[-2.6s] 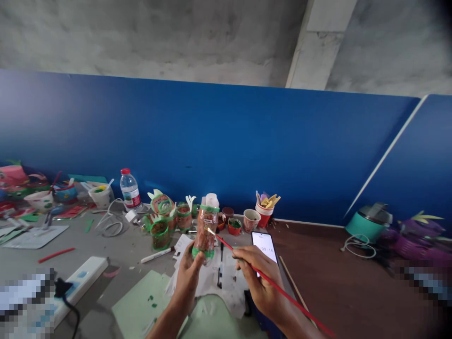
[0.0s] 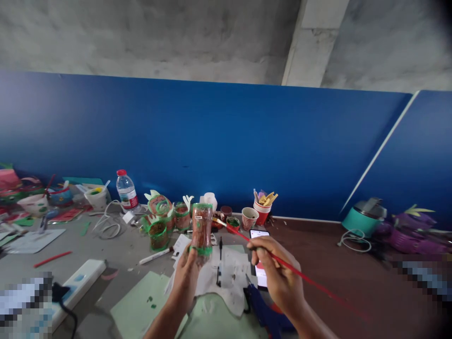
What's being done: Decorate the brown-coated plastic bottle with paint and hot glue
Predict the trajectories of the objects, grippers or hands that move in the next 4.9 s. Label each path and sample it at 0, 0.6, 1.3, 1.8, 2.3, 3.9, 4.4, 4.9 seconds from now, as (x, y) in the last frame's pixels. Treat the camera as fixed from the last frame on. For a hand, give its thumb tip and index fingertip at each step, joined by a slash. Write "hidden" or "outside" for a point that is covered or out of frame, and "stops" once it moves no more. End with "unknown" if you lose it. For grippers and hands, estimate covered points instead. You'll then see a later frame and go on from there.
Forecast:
brown-coated plastic bottle with green rims: (202, 229) (202, 229) (202, 228) (200, 227) (201, 228) (229, 237) (221, 242) (222, 240)
long red paintbrush: (282, 263) (269, 253) (253, 249) (246, 239) (227, 245) (195, 234) stops
left hand: (194, 247)/(200, 238) (189, 246)/(203, 241) (190, 246)/(202, 241) (192, 245)/(201, 239) (192, 245)/(200, 240) (201, 260)/(214, 243) (193, 282)/(213, 247) (195, 277)/(212, 246)
right hand: (259, 250)/(249, 247) (256, 238)/(248, 232) (249, 229)/(243, 223) (244, 226)/(237, 223) (227, 238)/(227, 228) (165, 297)/(158, 304) (160, 308)/(159, 310) (158, 305)/(159, 308)

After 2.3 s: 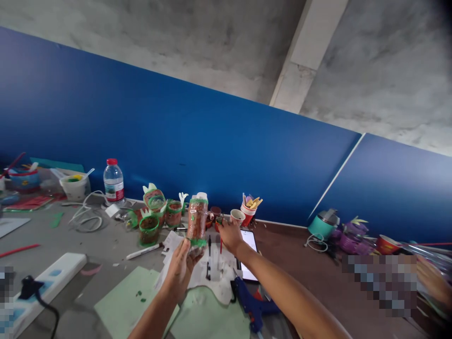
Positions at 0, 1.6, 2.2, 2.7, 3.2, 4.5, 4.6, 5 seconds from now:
brown-coated plastic bottle with green rims: (197, 223) (227, 231) (223, 234) (223, 233) (210, 228) stops
left hand: (190, 239)/(195, 235) (201, 250)/(210, 237) (198, 269)/(212, 240) (199, 264)/(211, 239) (190, 254)/(201, 234) (195, 244)/(204, 235) (196, 245)/(204, 235) (199, 245)/(206, 234)
right hand: (216, 236)/(215, 227) (152, 292)/(145, 300) (147, 304)/(145, 306) (144, 300)/(145, 304) unknown

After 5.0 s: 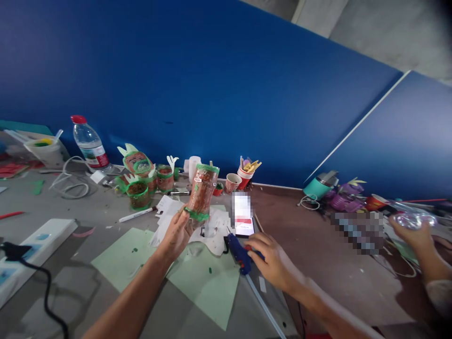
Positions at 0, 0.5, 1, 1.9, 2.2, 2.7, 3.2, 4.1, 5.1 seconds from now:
blue hot glue gun: (240, 254) (237, 254) (274, 216) (225, 216) stops
right hand: (250, 251)/(241, 248) (260, 265)/(240, 247) (271, 226)/(257, 216) (226, 221)/(225, 228) (225, 222)/(227, 228) (229, 221)/(232, 226) (225, 221)/(227, 229) (227, 221)/(232, 230) (227, 224)/(235, 234)

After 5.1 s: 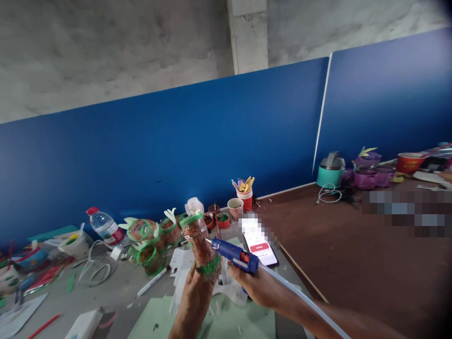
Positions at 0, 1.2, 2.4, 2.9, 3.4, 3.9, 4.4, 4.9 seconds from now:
brown-coated plastic bottle with green rims: (201, 244) (201, 244) (199, 243) (193, 241) (191, 238) (192, 240) stops
blue hot glue gun: (235, 255) (237, 256) (236, 254) (227, 269) (261, 283) (255, 299) (253, 309) (253, 309)
left hand: (199, 267)/(201, 252) (198, 269)/(203, 250) (193, 266)/(201, 251) (188, 262)/(196, 248) (189, 264)/(199, 252) stops
right hand: (228, 267)/(241, 276) (227, 266)/(241, 277) (228, 264)/(238, 277) (235, 279)/(225, 264) (285, 288)/(264, 271) (272, 289)/(260, 284) outside/(246, 335) outside/(247, 333)

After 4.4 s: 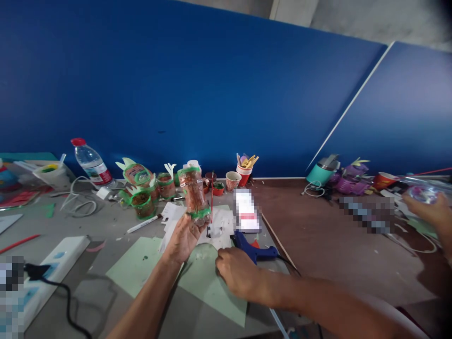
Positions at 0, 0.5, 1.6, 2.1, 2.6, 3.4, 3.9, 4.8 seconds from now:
left hand: (189, 214)/(197, 210) (190, 214)/(196, 210) (192, 216)/(203, 209) (192, 216)/(203, 205) (195, 218)/(203, 203) (196, 219)/(202, 205) (193, 217)/(203, 208) (195, 214)/(201, 205)
right hand: (225, 276)/(222, 273) (231, 278)/(224, 272) (214, 191)/(215, 195) (211, 190)/(210, 194) (211, 189)/(209, 192) (211, 189)/(214, 191) (221, 195)/(214, 194) (216, 202)/(208, 191)

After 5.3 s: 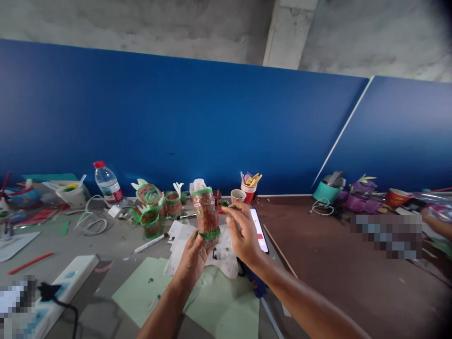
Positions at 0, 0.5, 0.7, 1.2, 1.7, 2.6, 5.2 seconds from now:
brown-coated plastic bottle with green rims: (206, 214) (201, 214) (200, 214) (201, 213) (208, 218) (235, 228) hidden
left hand: (203, 233)/(208, 226) (198, 232)/(204, 227) (196, 231)/(202, 226) (197, 231)/(203, 226) (204, 238)/(211, 229) (234, 258)/(225, 233) unknown
right hand: (230, 217)/(222, 210) (308, 243)/(299, 243) (358, 230)/(382, 228) (287, 223)/(286, 221) (248, 244)/(245, 248) (229, 284)/(220, 284) (195, 237)/(203, 239)

